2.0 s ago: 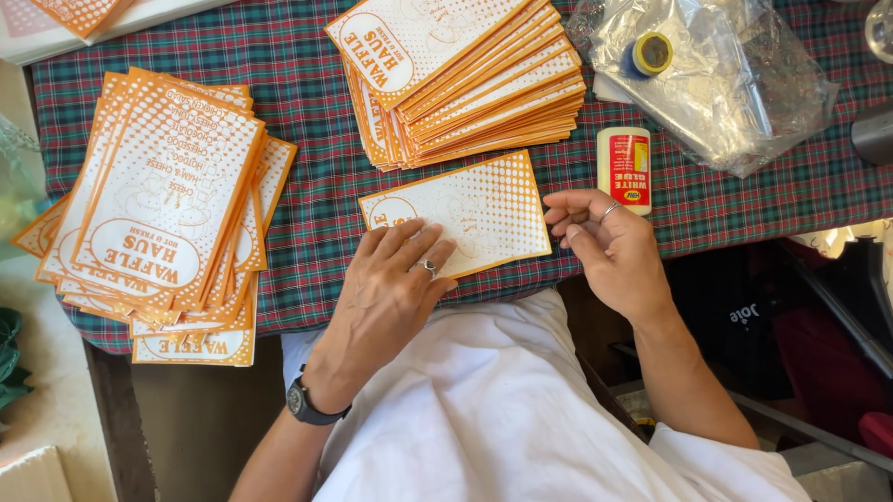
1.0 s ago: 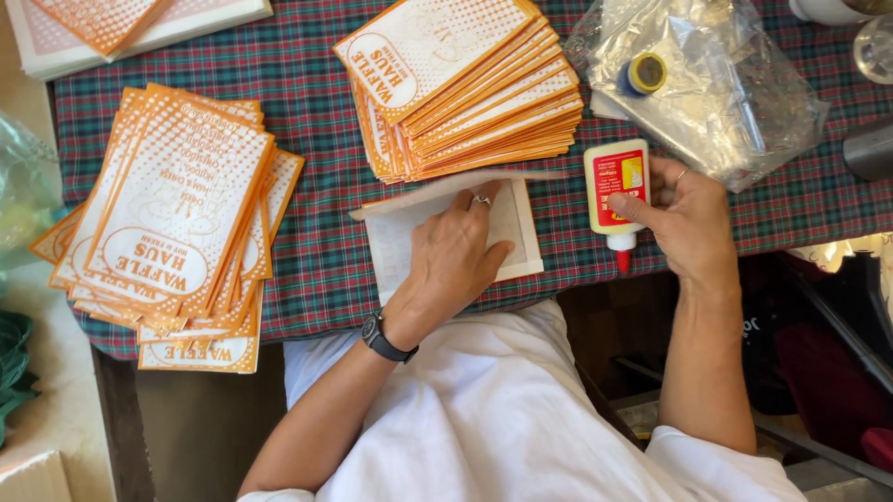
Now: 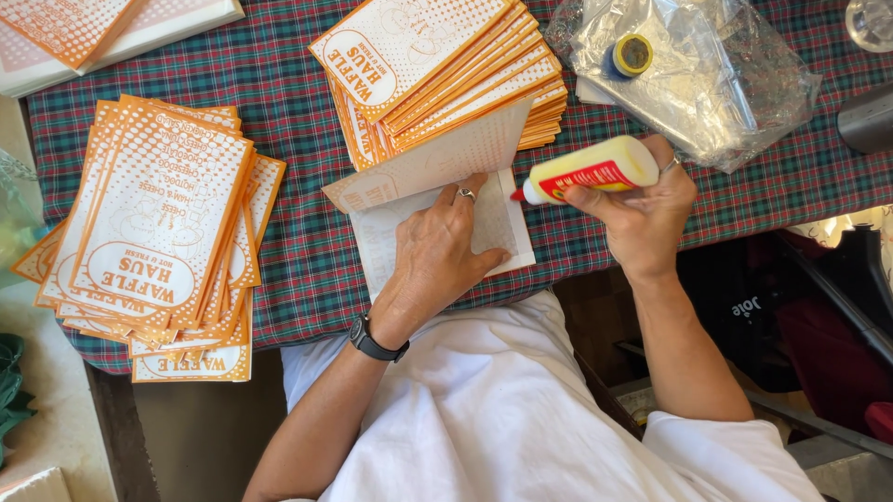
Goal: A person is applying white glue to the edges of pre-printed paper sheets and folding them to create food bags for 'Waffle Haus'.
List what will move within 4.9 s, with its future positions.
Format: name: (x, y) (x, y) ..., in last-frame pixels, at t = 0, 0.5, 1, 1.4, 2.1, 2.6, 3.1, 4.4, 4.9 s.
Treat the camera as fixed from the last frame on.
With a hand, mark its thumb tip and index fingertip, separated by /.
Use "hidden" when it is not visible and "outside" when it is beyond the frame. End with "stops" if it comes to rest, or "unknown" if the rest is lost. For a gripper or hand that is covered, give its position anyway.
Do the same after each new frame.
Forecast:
white glue bottle with red tip: (590, 172) (612, 220) (584, 237) (477, 276) (602, 183) (592, 180) stops
folded Waffle Haus paper sheet: (435, 213) (435, 214) (432, 211) (432, 213) (421, 239) (432, 231) (430, 234) (419, 236) (414, 241)
left hand: (496, 258)/(477, 172) (499, 256)/(477, 171) (486, 236)/(474, 179) (469, 195)/(487, 191) (489, 301)/(489, 289) (397, 298)/(407, 290) (391, 295)/(401, 286) (367, 231)/(369, 193) (474, 318)/(452, 226)
right hand: (571, 189)/(610, 164) (595, 244)/(633, 214) (569, 259)/(604, 230) (463, 299)/(488, 260) (601, 175)/(610, 155) (517, 262)/(509, 267) (508, 266)/(502, 269) (515, 264)/(488, 183) (489, 87)/(435, 61)

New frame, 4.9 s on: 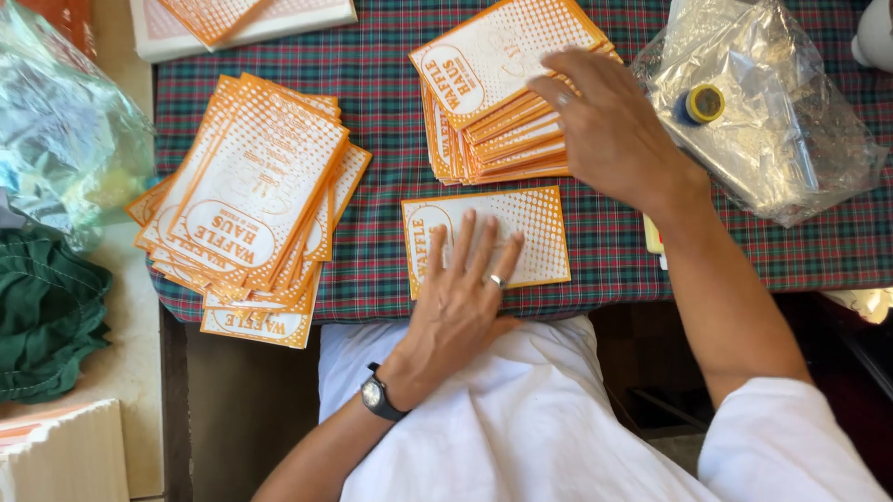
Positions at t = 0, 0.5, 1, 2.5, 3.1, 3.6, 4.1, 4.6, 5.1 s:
white glue bottle with red tip: (653, 234) (653, 234) (653, 234) (653, 234) (698, 187) (658, 197) (661, 217) (683, 248) (584, 267)
folded Waffle Haus paper sheet: (486, 241) (263, 177) (241, 184) stops
folded Waffle Haus paper sheet: (505, 53) (509, 177) (501, 225) (505, 229) (495, 228) (496, 220) stops
left hand: (520, 326)/(520, 233) (228, 177)/(209, 153) (496, 283)/(498, 234) (542, 256)/(545, 234) (557, 254)/(521, 216) (559, 277)/(542, 167) (558, 289)/(542, 166) (556, 267)/(543, 177) (544, 225)/(522, 219)
right hand: (577, 111)/(533, 82) (561, 203)/(538, 207) (606, 254)/(584, 220) (611, 228)/(585, 219) (679, 205)/(715, 175) (637, 213)/(678, 192) (646, 236)/(682, 215) (664, 267)/(708, 247) (564, 289)/(596, 260)

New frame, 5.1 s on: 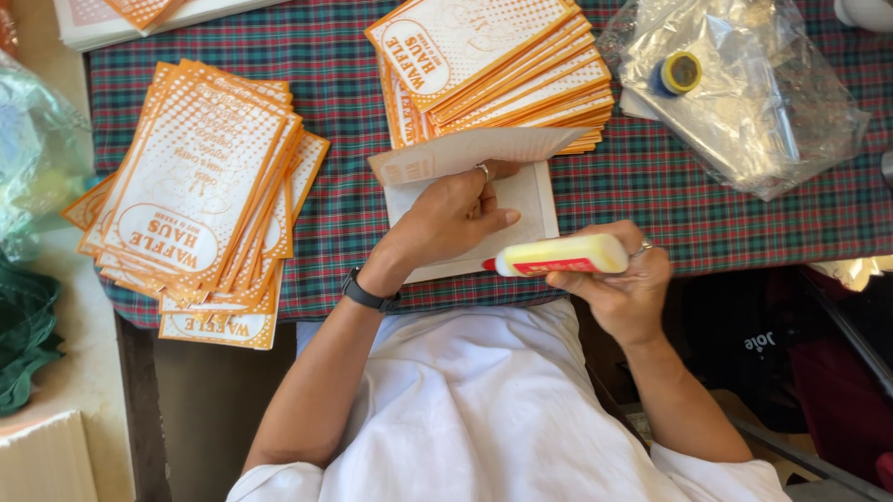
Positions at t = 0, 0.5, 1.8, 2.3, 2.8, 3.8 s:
white glue bottle with red tip: (560, 257) (492, 264) (642, 192) stops
folded Waffle Haus paper sheet: (472, 204) (467, 202) (465, 221) (465, 223) (464, 225) (459, 233)
left hand: (519, 213)/(497, 208) (504, 195)/(505, 191) (419, 275)/(438, 266) (421, 273)/(436, 266) (426, 274)/(433, 273) (367, 218)/(356, 184)
right hand: (542, 279)/(573, 248) (486, 291)/(513, 247) (546, 263)/(533, 261) (544, 263)/(532, 261) (554, 267)/(534, 185) (542, 266)/(522, 199)

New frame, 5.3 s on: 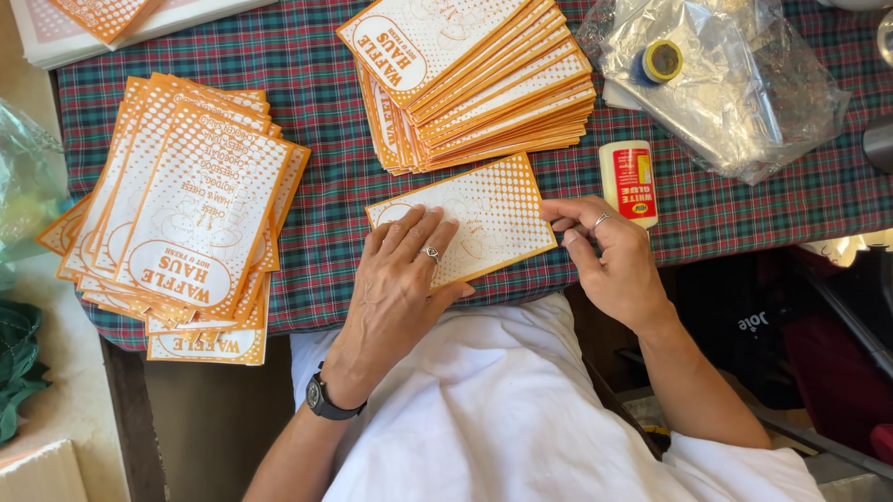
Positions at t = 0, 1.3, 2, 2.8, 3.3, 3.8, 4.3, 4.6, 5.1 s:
white glue bottle with red tip: (629, 185) (629, 185) (632, 184) (584, 161) (629, 230) (624, 231) (491, 280) (463, 283) (618, 189)
folded Waffle Haus paper sheet: (462, 223) (465, 231) (449, 229) (437, 218) (441, 215) (437, 212) (438, 200) (433, 195) (448, 229)
left hand: (471, 287)/(455, 224) (528, 272)/(526, 253) (496, 248)/(473, 233) (519, 273)/(484, 181) (522, 290)/(488, 184) (509, 266)/(487, 184) (477, 222)/(482, 203) (471, 226)/(481, 217) (470, 286)/(467, 276)
right hand: (571, 233)/(543, 205) (551, 222)/(511, 203) (625, 201)/(672, 178) (572, 175)/(610, 152) (615, 251)/(651, 216) (606, 248)/(647, 219) (477, 304)/(502, 264) (459, 311)/(482, 264) (615, 176)/(652, 126)

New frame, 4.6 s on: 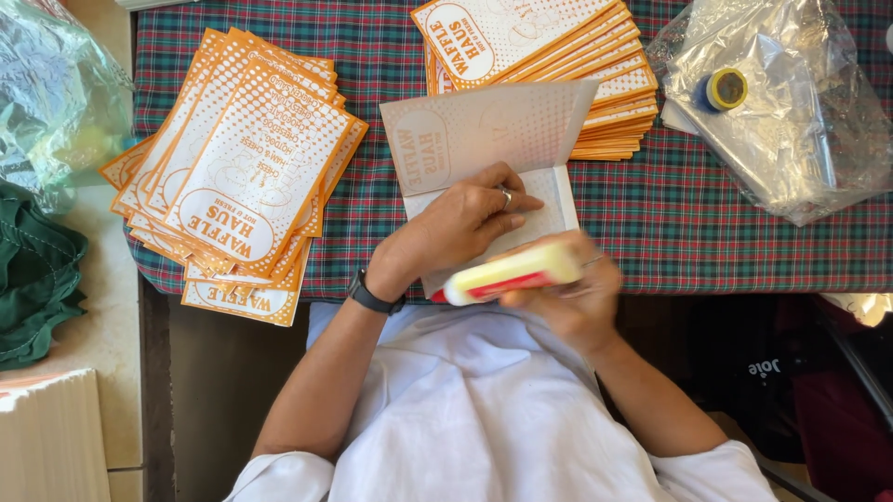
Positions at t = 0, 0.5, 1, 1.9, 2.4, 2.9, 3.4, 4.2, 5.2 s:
white glue bottle with red tip: (512, 272) (673, 205) (674, 190) stops
folded Waffle Haus paper sheet: (488, 184) (503, 218) (495, 221) (490, 221) (488, 222) (487, 224) (489, 225) (483, 218) (500, 215)
left hand: (523, 220)/(533, 212) (518, 276)/(515, 267) (444, 282)/(454, 278) (434, 274)/(442, 267) (437, 277)/(441, 272) (439, 278)/(437, 282) (443, 278)/(439, 280) (525, 201)/(526, 163) (525, 297)/(489, 188)
right hand: (500, 300)/(529, 257) (671, 192)/(715, 148) (583, 255)/(565, 259) (566, 262)/(557, 260) (564, 256)/(555, 245) (575, 271)/(558, 184) (571, 267)/(560, 180) (562, 263)/(549, 175) (588, 180)/(592, 127)

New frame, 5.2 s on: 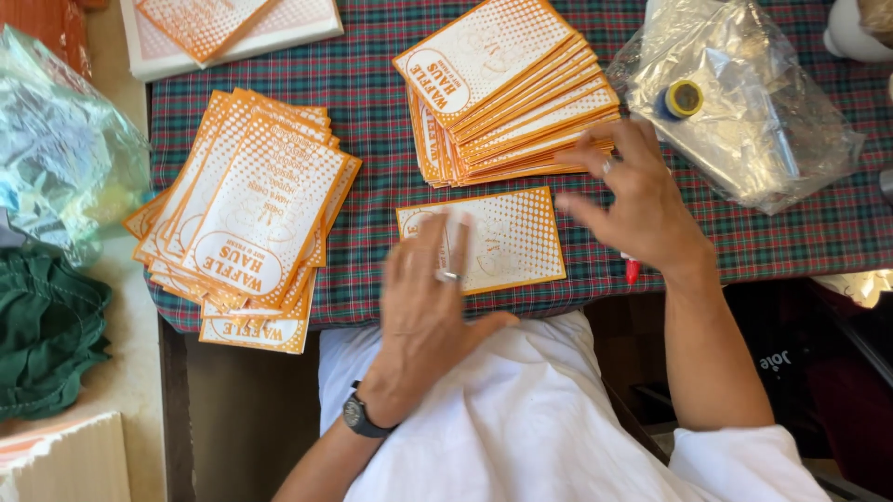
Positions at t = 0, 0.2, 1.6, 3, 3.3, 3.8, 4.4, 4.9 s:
white glue bottle with red tip: (631, 265) (631, 265) (631, 265) (631, 265) (620, 168) (604, 183) (595, 173) (615, 210)
folded Waffle Haus paper sheet: (481, 243) (487, 277) (234, 177) stops
folded Waffle Haus paper sheet: (481, 56) (480, 63) (486, 196) (466, 164) (466, 196) (456, 195) (448, 168) (452, 171)
left hand: (514, 318)/(466, 220) (489, 307)/(520, 273) (499, 274)/(495, 214) (481, 196)/(502, 188) (499, 214)/(496, 209) (514, 239)/(494, 170) stops
right hand: (558, 204)/(554, 157) (579, 95)/(520, 61) (585, 240)/(569, 212) (630, 176)/(681, 133) (620, 174)/(629, 159) (595, 206)/(623, 179) (585, 197)/(610, 171) (609, 235)/(637, 206)

